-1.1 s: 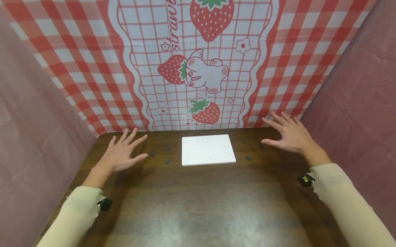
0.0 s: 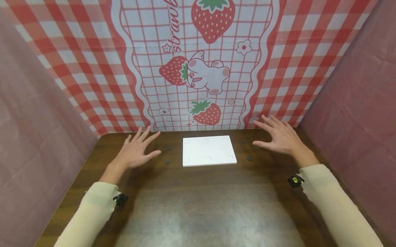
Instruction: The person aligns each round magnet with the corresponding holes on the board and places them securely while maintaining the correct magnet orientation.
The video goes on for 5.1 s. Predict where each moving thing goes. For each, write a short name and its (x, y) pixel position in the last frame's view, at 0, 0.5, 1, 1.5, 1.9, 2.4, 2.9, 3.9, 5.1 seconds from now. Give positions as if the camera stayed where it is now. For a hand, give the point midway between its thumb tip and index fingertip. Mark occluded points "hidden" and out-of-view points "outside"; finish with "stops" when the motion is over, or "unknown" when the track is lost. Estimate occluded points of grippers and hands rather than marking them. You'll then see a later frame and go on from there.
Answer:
right hand: (257, 132) (253, 133) (250, 136) (247, 138) (245, 144) (245, 150) (245, 153) (246, 157) (249, 160)

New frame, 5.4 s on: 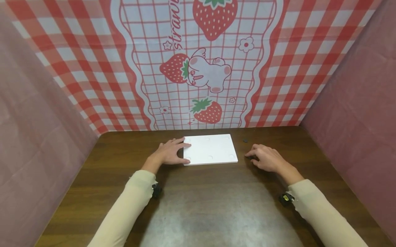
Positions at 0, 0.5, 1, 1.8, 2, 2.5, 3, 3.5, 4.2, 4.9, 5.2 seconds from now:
small round black magnet: hidden (249, 157) (249, 158) (250, 154) (249, 154) (243, 152) (236, 152) (231, 151) (225, 152) (218, 153) (215, 153)
right hand: (251, 159) (251, 158) (251, 159) (252, 156) (252, 155) (246, 154) (239, 153) (234, 153) (228, 153) (221, 154) (218, 155)

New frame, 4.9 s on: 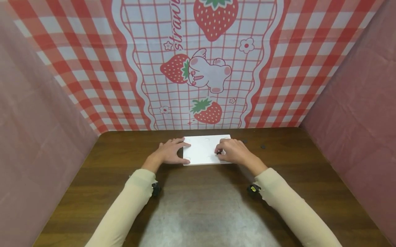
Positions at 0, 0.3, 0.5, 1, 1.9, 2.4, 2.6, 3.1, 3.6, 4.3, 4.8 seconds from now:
small round black magnet: (218, 153) (215, 154) (213, 153) (211, 154) (209, 156) stops
right hand: (221, 154) (218, 155) (216, 155) (214, 155) (211, 157) (212, 159) (212, 159) (213, 159) (213, 159) (212, 156) (214, 155)

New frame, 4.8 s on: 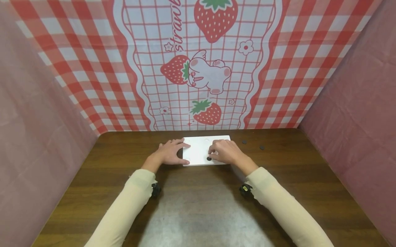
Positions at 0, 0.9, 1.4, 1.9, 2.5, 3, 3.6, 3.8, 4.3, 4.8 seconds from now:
right hand: (213, 155) (217, 151) (221, 149) (224, 148) (229, 147) (234, 145) (238, 142) (239, 141) (241, 137) (242, 135)

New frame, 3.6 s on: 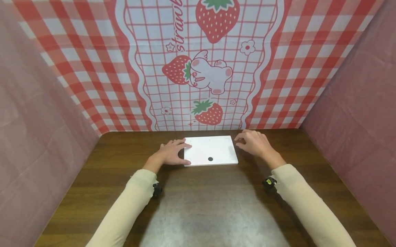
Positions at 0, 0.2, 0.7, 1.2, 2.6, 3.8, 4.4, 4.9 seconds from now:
right hand: (239, 142) (240, 141) (242, 137) (243, 136) (246, 143) stops

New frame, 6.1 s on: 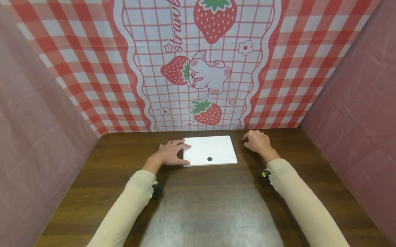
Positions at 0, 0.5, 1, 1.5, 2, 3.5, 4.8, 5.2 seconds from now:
small round black magnet: (245, 141) (244, 139) (240, 140) (236, 138) (232, 138) (226, 138) stops
right hand: (247, 140) (247, 139) (242, 139) (238, 138) (233, 139) (228, 138) stops

